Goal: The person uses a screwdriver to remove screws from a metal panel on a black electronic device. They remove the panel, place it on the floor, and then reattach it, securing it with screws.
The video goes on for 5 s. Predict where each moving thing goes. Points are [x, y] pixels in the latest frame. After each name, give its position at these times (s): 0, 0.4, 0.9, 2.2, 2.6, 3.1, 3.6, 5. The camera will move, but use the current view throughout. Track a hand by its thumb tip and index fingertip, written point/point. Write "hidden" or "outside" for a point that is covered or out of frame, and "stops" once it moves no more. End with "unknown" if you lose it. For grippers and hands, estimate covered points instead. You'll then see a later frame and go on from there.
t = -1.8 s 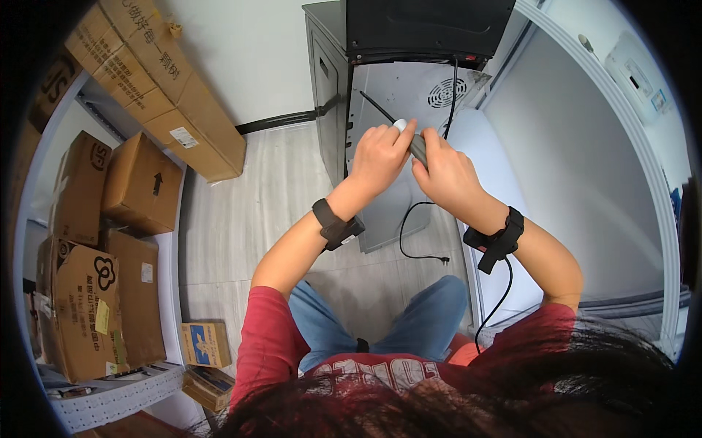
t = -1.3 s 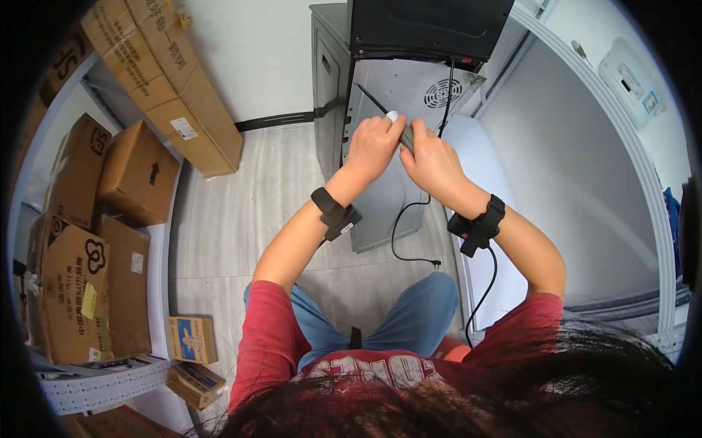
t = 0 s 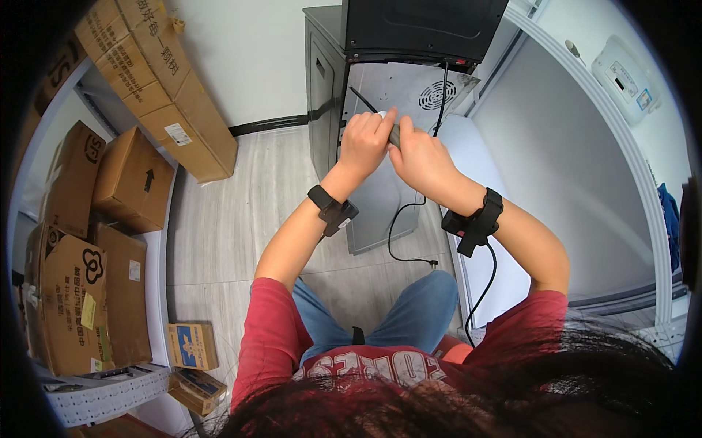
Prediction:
gray metal panel with round vent: [384, 177] [384, 177] [356, 162] [328, 161] stops
left hand: [387, 130]/[393, 113] [388, 122]/[388, 98] [352, 107]/[328, 95] [381, 113]/[386, 92] [380, 111]/[383, 91] [382, 112]/[385, 96] [380, 116]/[385, 97] [381, 122]/[386, 103]
right hand: [395, 151]/[401, 124] [411, 148]/[413, 130] [397, 145]/[411, 133] [395, 128]/[411, 122] [389, 125]/[404, 115] [396, 133]/[408, 121] [394, 136]/[407, 122] [402, 148]/[415, 134]

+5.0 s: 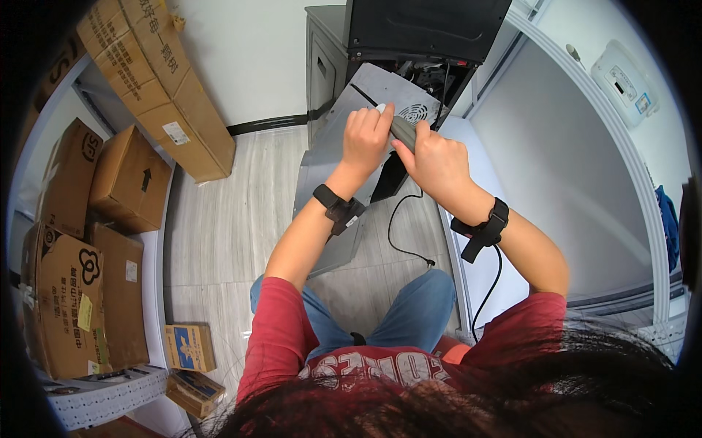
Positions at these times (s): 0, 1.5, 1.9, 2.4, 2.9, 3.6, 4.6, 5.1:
gray-handled screwdriver: [393, 118] [393, 120] [396, 119] [397, 117] [393, 117] [392, 116] [405, 137] [397, 164]
left hand: [387, 123]/[392, 104] [389, 124]/[395, 106] [391, 124]/[398, 108] [388, 124]/[397, 105] [391, 125]/[398, 106] [394, 128]/[403, 110] [362, 139]/[367, 124] [356, 155]/[355, 153]
right hand: [407, 150]/[421, 137] [405, 152]/[421, 139] [409, 154]/[424, 143] [407, 144]/[423, 134] [401, 146]/[416, 138] [403, 141]/[416, 134] [414, 167]/[428, 160] [409, 186]/[421, 180]

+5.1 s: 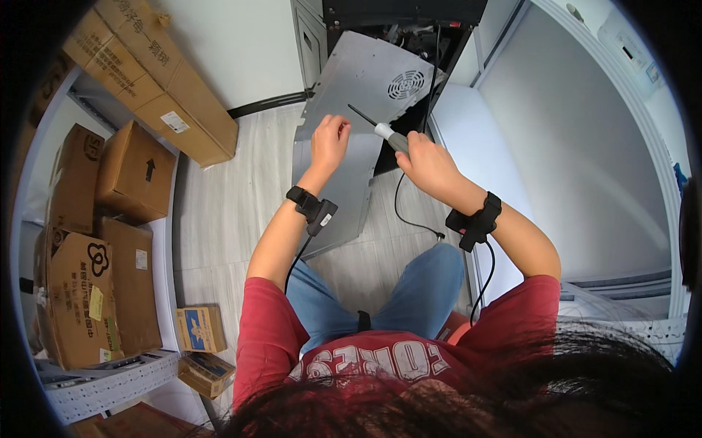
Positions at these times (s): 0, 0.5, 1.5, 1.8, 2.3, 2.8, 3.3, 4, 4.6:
gray-handled screwdriver: [387, 132] [393, 156] [469, 217] [482, 233] [506, 296] [491, 362] [474, 349] [449, 326] [452, 351]
red plastic stool: [455, 328] [455, 328] [455, 328] [455, 328] [455, 328] [467, 346] [458, 338] [436, 307] [443, 351]
left hand: [347, 126]/[346, 124] [350, 146]/[348, 144] [429, 197]/[430, 192] [452, 212]/[454, 204] [496, 271]/[503, 262] [484, 325]/[493, 314] [456, 322]/[466, 301] [434, 288]/[434, 269] [445, 331]/[435, 319]
right hand: [402, 155]/[414, 148] [409, 170]/[417, 168] [479, 238]/[484, 231] [489, 256]/[494, 248] [504, 320]/[511, 313] [477, 370]/[488, 370] [462, 357]/[470, 355] [440, 337]/[447, 333] [444, 360]/[454, 359]

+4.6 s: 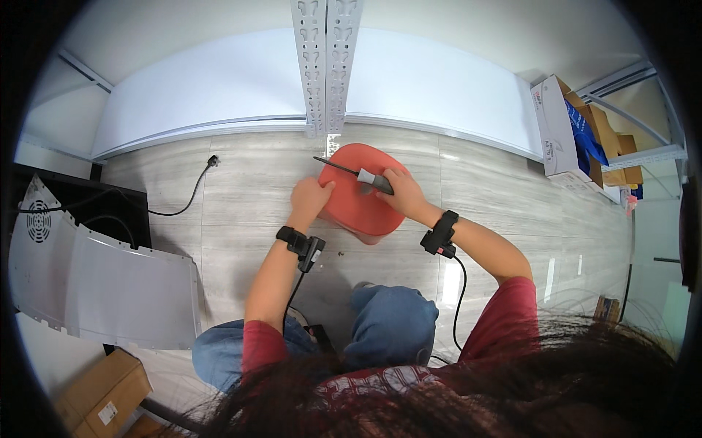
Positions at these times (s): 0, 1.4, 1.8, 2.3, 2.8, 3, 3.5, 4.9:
red plastic stool: [364, 193] [373, 173] stops

